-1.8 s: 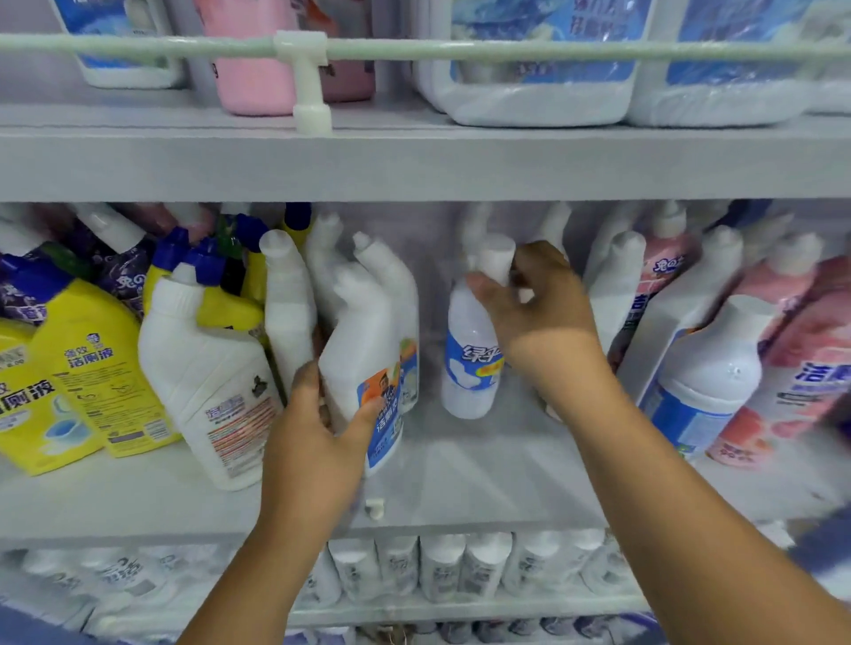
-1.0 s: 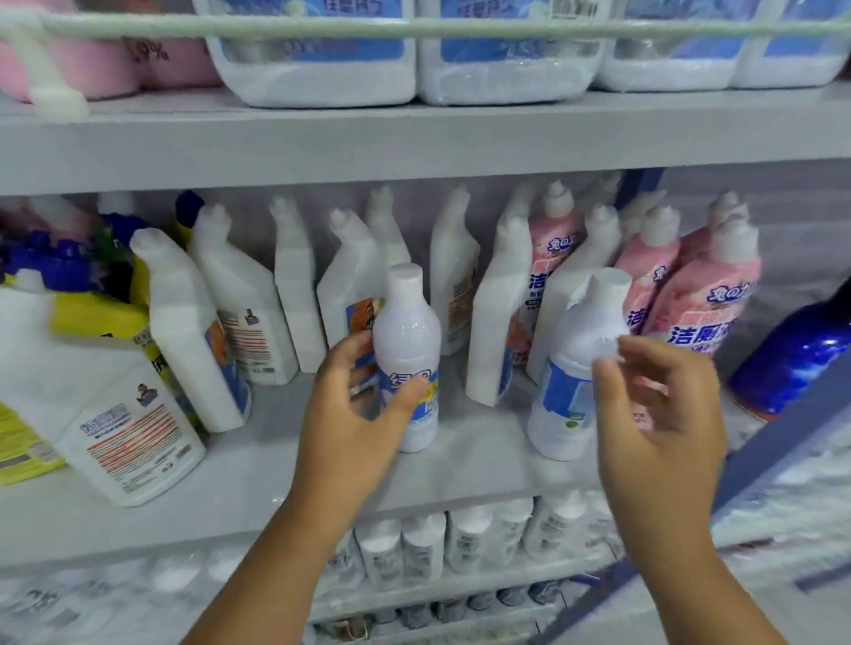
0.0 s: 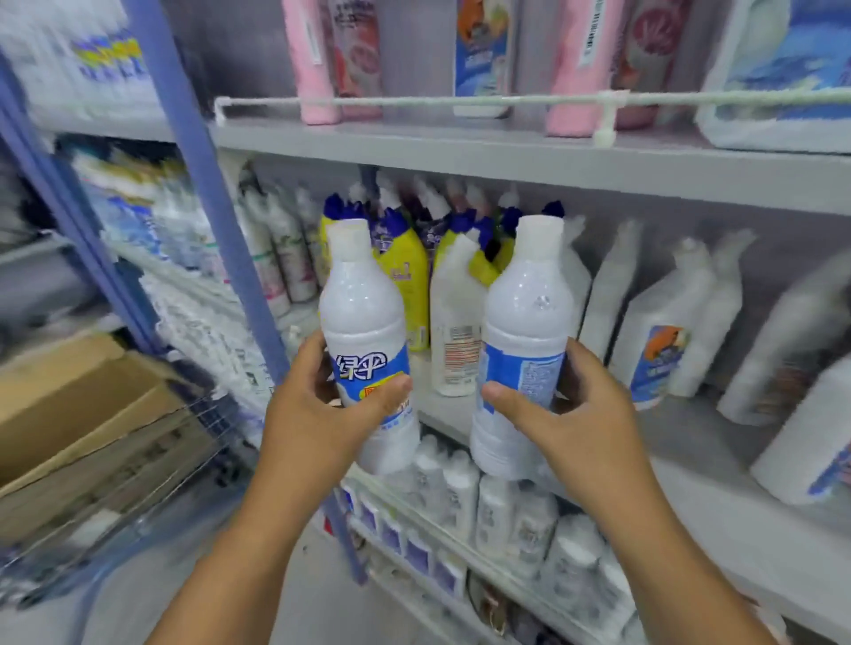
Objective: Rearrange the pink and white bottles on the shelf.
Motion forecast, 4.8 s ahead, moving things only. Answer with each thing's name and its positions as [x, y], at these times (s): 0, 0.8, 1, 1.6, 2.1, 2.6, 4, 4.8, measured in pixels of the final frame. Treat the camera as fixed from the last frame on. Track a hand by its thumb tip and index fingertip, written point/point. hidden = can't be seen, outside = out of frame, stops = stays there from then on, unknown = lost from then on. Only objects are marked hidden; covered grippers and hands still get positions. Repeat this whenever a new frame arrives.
round white bottle with blue label: [367, 352] outside outside [5, 21] outside outside [192, 37] [234, 43]
round white bottle with blue label: [523, 352] outside [4, 168] [54, 43] outside [34, 8] [166, 35] [166, 40]
left hand: [407, 387]/[372, 338] outside outside outside outside [176, 23]/[221, 33] outside outside
right hand: [487, 395]/[516, 345] outside outside [14, 61]/[39, 26] outside [14, 13]/outside outside outside

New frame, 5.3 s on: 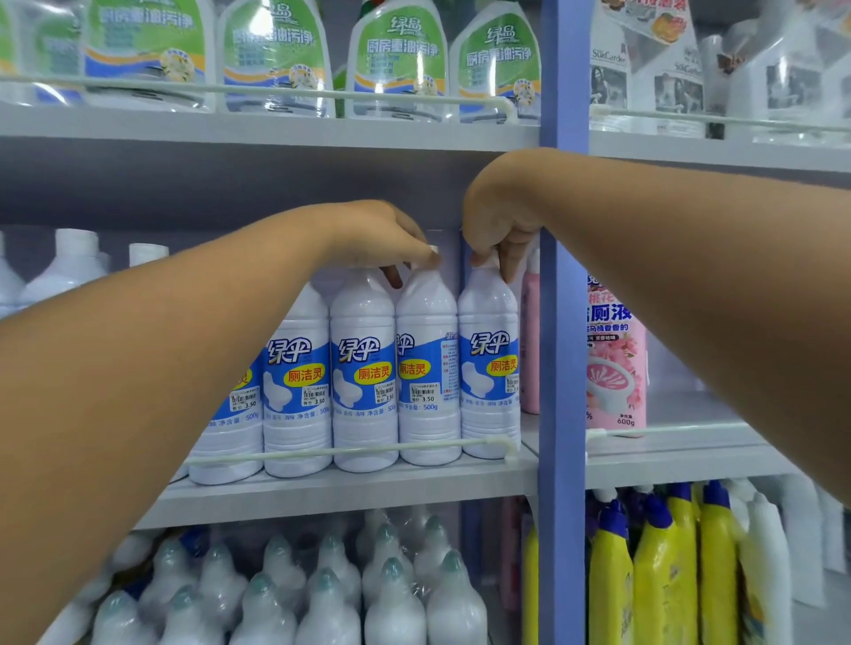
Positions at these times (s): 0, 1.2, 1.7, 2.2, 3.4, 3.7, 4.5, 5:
white angled-neck cleaner bottle: [766, 572] [766, 572] [766, 572] [766, 572] [766, 572] [766, 572] [766, 572] [781, 581]
left hand: [444, 255]/[429, 266] [455, 255]/[414, 274] [458, 260]/[410, 276] [429, 233]/[392, 252] [377, 249]/[345, 215] [520, 442]/[465, 399] outside [807, 614]/[770, 599]
right hand: [473, 253]/[480, 239] [477, 252]/[476, 254] [477, 251]/[475, 245] [460, 236]/[468, 246] [413, 251]/[432, 228] [653, 467]/[641, 424] outside outside

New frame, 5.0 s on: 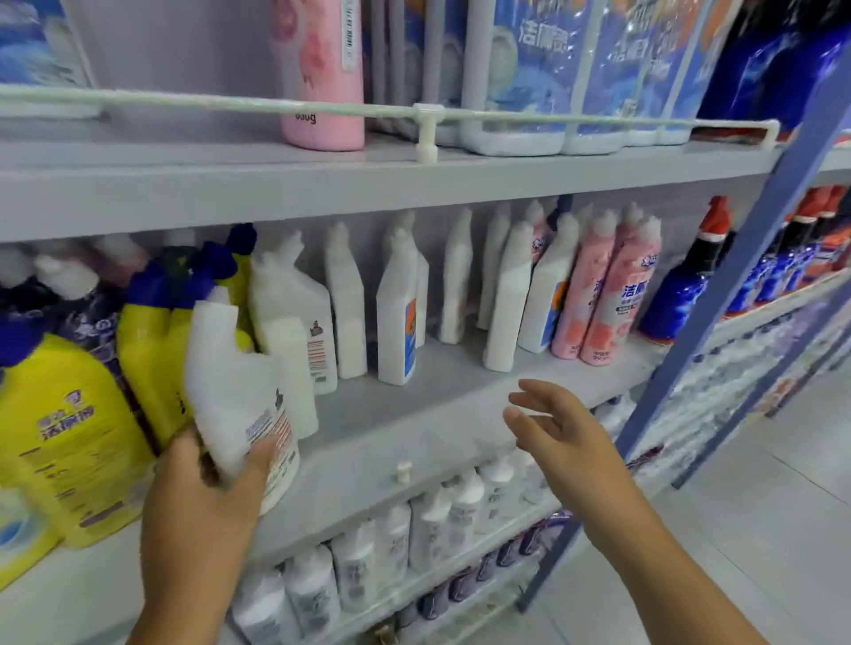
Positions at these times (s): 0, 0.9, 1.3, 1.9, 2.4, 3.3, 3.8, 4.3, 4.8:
white angled-neck cleaner bottle: [242, 406] [355, 366] [388, 354] [405, 356] [424, 353] [248, 325] hidden outside outside
white angled-neck cleaner bottle: [508, 299] [499, 293] [493, 303] [505, 307] [496, 322] [558, 266] hidden outside outside
left hand: [276, 436]/[235, 426] [381, 383]/[367, 372] [409, 369]/[408, 351] [429, 371]/[417, 361] [445, 373]/[425, 355] [587, 422]/[260, 363] unknown
right hand: [510, 403]/[519, 377] [479, 349]/[495, 310] [487, 363]/[492, 330] [497, 360]/[493, 311] [489, 373]/[491, 333] [531, 404]/[494, 308] unknown

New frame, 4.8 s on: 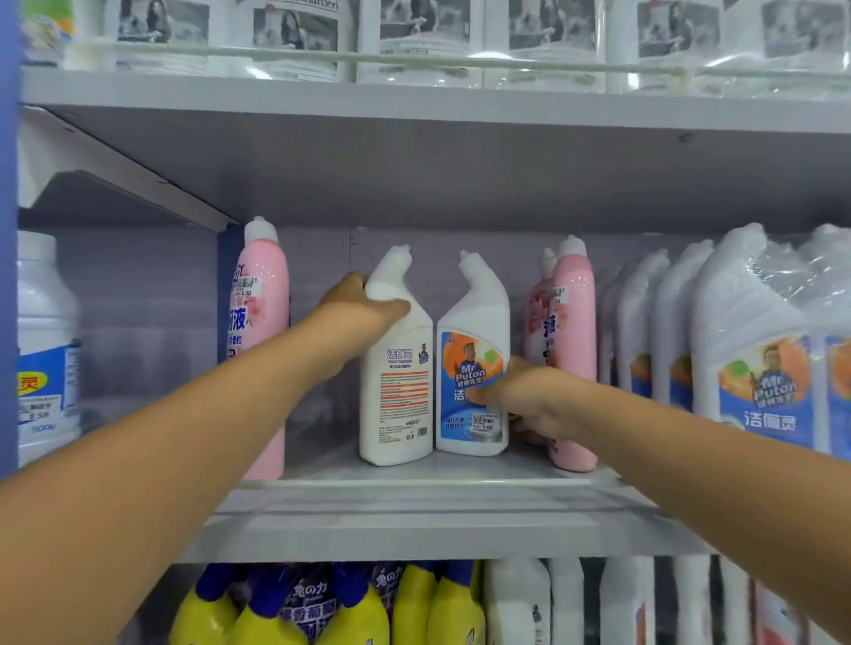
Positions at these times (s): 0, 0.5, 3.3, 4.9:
white angled-neck cleaner bottle: [472, 362] [468, 362] [453, 365] [453, 365]
pink cleaner bottle: [259, 339] [259, 339] [259, 339] outside
pink cleaner bottle: [573, 348] [573, 348] [573, 348] outside
left hand: [410, 304]/[388, 296] [425, 289]/[395, 285] [296, 279]/[293, 261] outside
right hand: [465, 395]/[464, 388] [442, 286]/[477, 284] [478, 300]/[491, 288] outside

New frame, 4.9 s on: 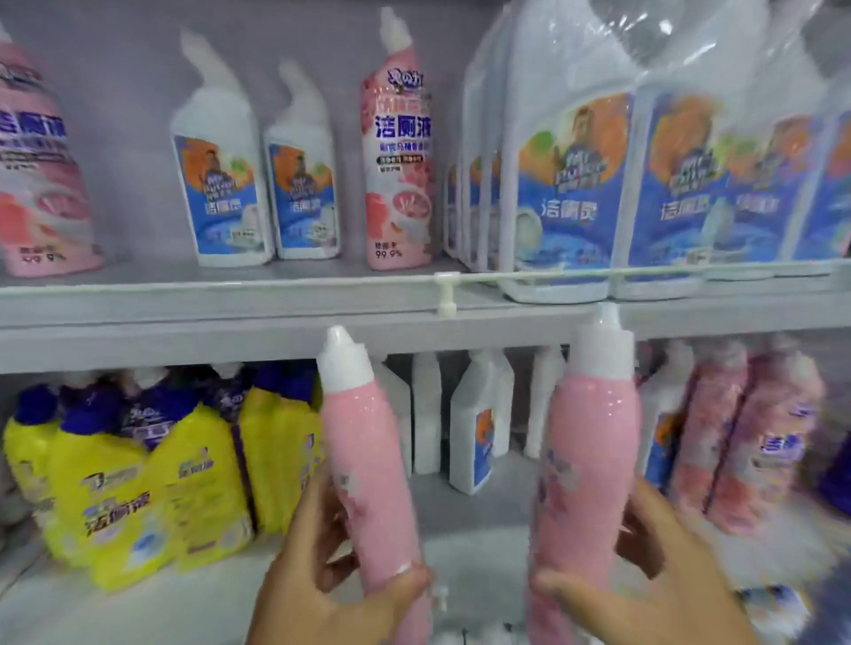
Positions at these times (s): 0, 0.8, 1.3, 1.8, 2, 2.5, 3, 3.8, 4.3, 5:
pink cleaner bottle: [372, 492] [418, 440] [420, 429] stops
pink cleaner bottle: [585, 485] [502, 429] [505, 416] stops
white angled-neck cleaner bottle: [662, 419] [662, 419] [662, 419] [643, 421] [591, 448] [555, 467] [524, 471] [531, 532] hidden [121, 155]
white angled-neck cleaner bottle: [543, 399] [543, 399] [543, 399] [543, 399] [543, 399] [549, 394] [596, 462] [626, 499] [540, 137] [274, 149]
left hand: [422, 590]/[344, 468] [456, 485]/[394, 433] [637, 456]/[628, 435] [650, 430]/[618, 405] [594, 463]/[563, 429] [565, 485]/[513, 441] [532, 497]/[499, 462] [537, 576]/[502, 532] unknown
right hand: [531, 612]/[556, 461] [471, 474]/[508, 422] [665, 491]/[680, 463] [684, 483]/[692, 449] [654, 469]/[656, 438] [529, 361]/[549, 336] [562, 431]/[602, 426] [645, 535]/[643, 487] [601, 225]/[527, 142] [261, 124]/[279, 122]

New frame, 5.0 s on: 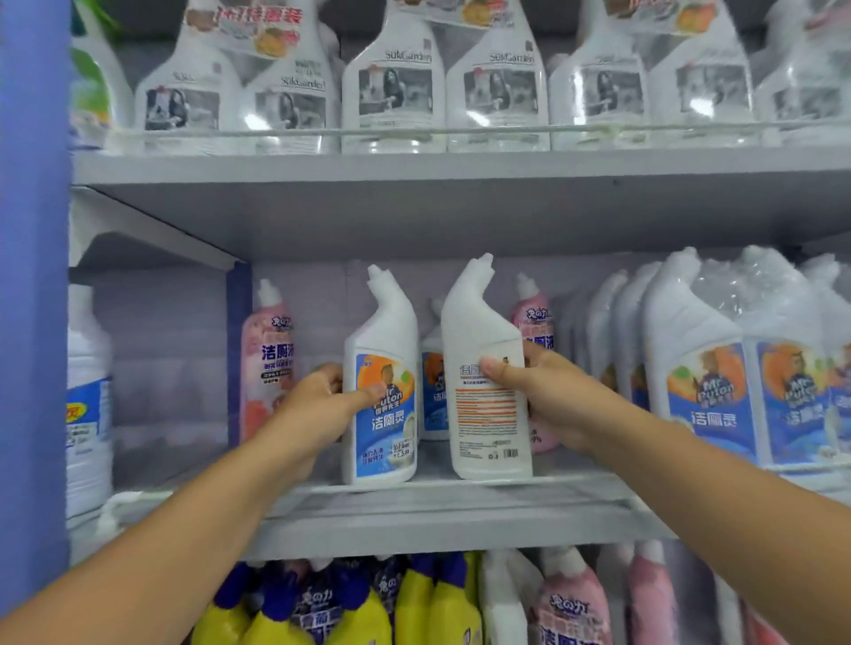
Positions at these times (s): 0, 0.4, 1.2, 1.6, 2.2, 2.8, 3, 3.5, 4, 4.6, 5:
white angled-neck cleaner bottle: [382, 386] [381, 385] [402, 384] [384, 386] [401, 379] [390, 380] [391, 377] [396, 378] [396, 377] [388, 376] [386, 378]
white angled-neck cleaner bottle: [484, 379] [480, 383] [476, 382] [468, 381] [459, 380] [453, 377] stops
left hand: [385, 389]/[375, 382] [382, 315]/[377, 315] [421, 294]/[399, 306] [412, 294]/[402, 295] [400, 309]/[383, 331] [386, 360]/[387, 333] [388, 373]/[382, 346] [393, 374]/[370, 360] [402, 372]/[368, 352] [399, 367]/[380, 335] [390, 341]/[380, 353]
right hand: [479, 365]/[477, 358] [470, 328]/[480, 327] [439, 295]/[467, 272] [458, 310]/[467, 292] [447, 307]/[461, 290] [441, 352]/[462, 336] [447, 360]/[463, 343] [448, 378]/[466, 360] [443, 381]/[460, 367] [450, 381]/[465, 372] [438, 382]/[457, 371]

